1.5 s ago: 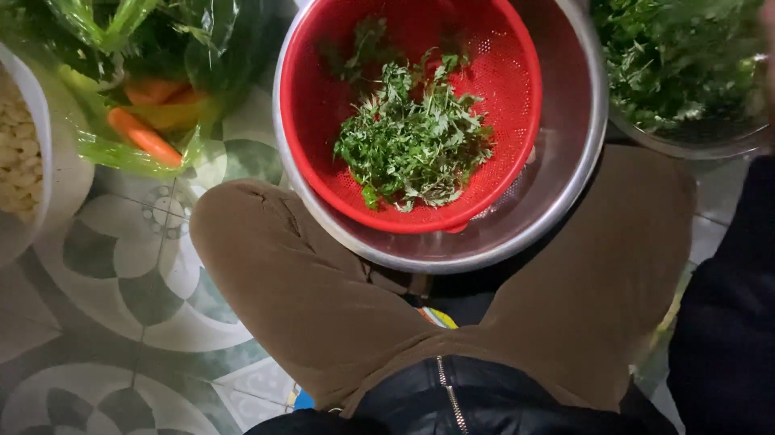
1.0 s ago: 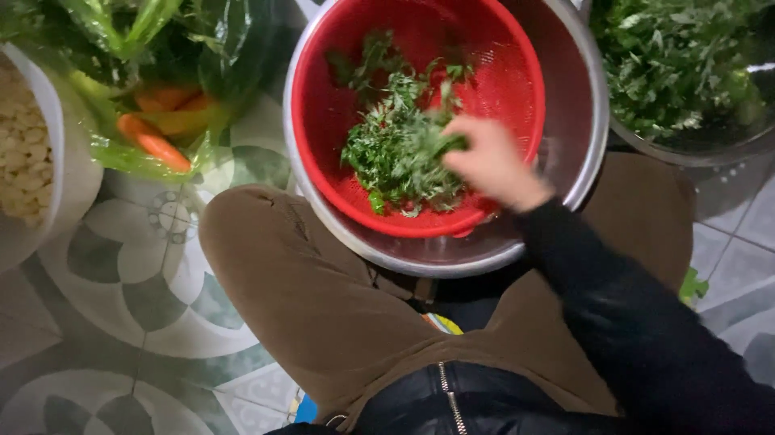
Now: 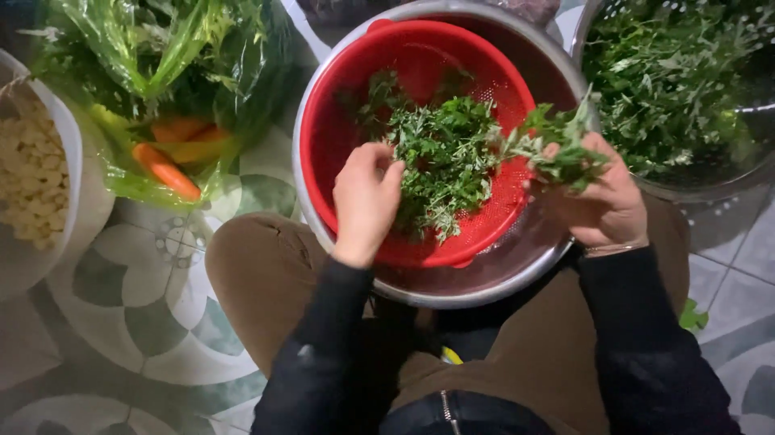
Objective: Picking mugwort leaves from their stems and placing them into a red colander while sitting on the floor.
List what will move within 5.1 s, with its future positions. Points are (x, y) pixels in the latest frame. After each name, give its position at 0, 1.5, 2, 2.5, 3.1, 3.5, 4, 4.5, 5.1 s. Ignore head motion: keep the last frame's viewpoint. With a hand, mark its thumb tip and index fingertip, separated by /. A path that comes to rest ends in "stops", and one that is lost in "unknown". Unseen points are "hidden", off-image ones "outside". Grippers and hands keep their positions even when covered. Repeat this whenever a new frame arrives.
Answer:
loose clump of mugwort leaves: (551, 145) (456, 143) stops
small bunch of mugwort sprigs: hidden hidden hidden hidden (494, 198) (551, 176) (564, 199) (528, 220) (487, 244)
left hand: (400, 168)/(393, 158) (401, 172)/(411, 172) (473, 153)/(465, 137) (460, 195)/(460, 189) (427, 179)/(438, 179) (433, 170)/(433, 162) (474, 151)/(474, 148) (378, 181)/(380, 169) (438, 203)/(452, 179)
right hand: (572, 193)/(565, 122) (464, 200)/(461, 188) (510, 208)/(503, 200) (513, 185)/(504, 170) (489, 177)/(484, 181) (551, 171)/(527, 142) (570, 163)/(562, 182) (481, 137)/(496, 136) (474, 215)/(474, 213)

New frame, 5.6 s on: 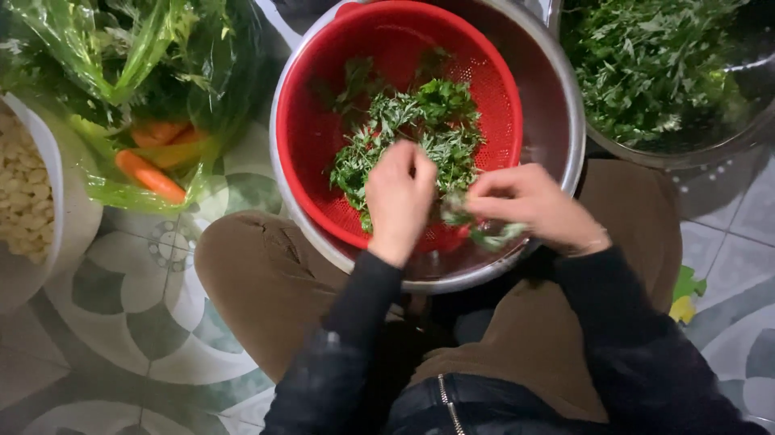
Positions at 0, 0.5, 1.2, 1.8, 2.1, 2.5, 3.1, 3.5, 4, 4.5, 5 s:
loose clump of mugwort leaves: (412, 133) (412, 133) (412, 133) (412, 133) (412, 133) (412, 133) (412, 133) (405, 147) (423, 90) (374, 91) (317, 113)
small bunch of mugwort sprigs: (487, 225) (551, 190) (476, 196) (535, 195) (525, 207) (482, 217) (481, 212) hidden hidden hidden hidden
left hand: (419, 161)/(425, 161) (431, 154)/(453, 136) (441, 207)/(451, 190) (394, 162)/(401, 159) (386, 188)/(389, 181) (442, 202)/(440, 183) (439, 179)/(441, 179) (416, 185)/(420, 141) (394, 143)/(381, 93) (350, 118)/(341, 100) (327, 128)/(334, 87)
right hand: (469, 208)/(469, 214) (535, 161)/(522, 143) (472, 163)/(460, 160) (533, 147)/(541, 173) (498, 162)/(498, 161) (459, 177)/(454, 185) (464, 195)/(464, 195) (692, 80)/(743, 24) (597, 145)/(607, 109) (593, 143)/(595, 116) (592, 144)/(594, 118)

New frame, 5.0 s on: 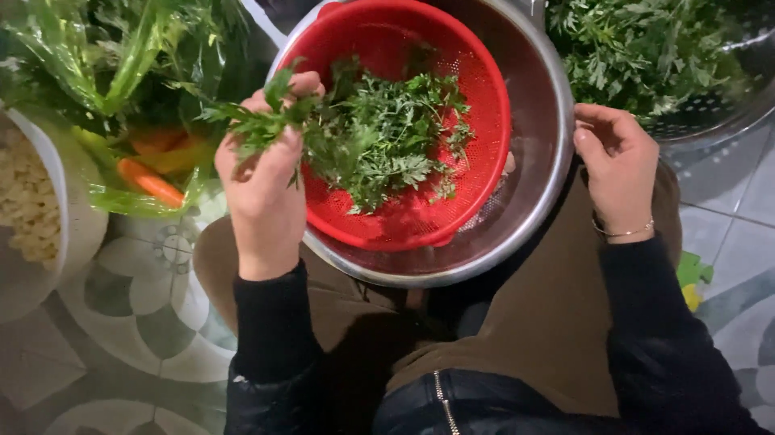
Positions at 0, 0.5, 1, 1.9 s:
loose clump of mugwort leaves: (279, 123) (385, 140) stops
left hand: (299, 136)/(305, 95) (339, 161)/(335, 162) (352, 179)/(357, 164) (337, 172)/(321, 147)
right hand: (582, 138)/(582, 112) (579, 141)/(579, 116) (569, 144)/(570, 119) (472, 155)/(489, 105)

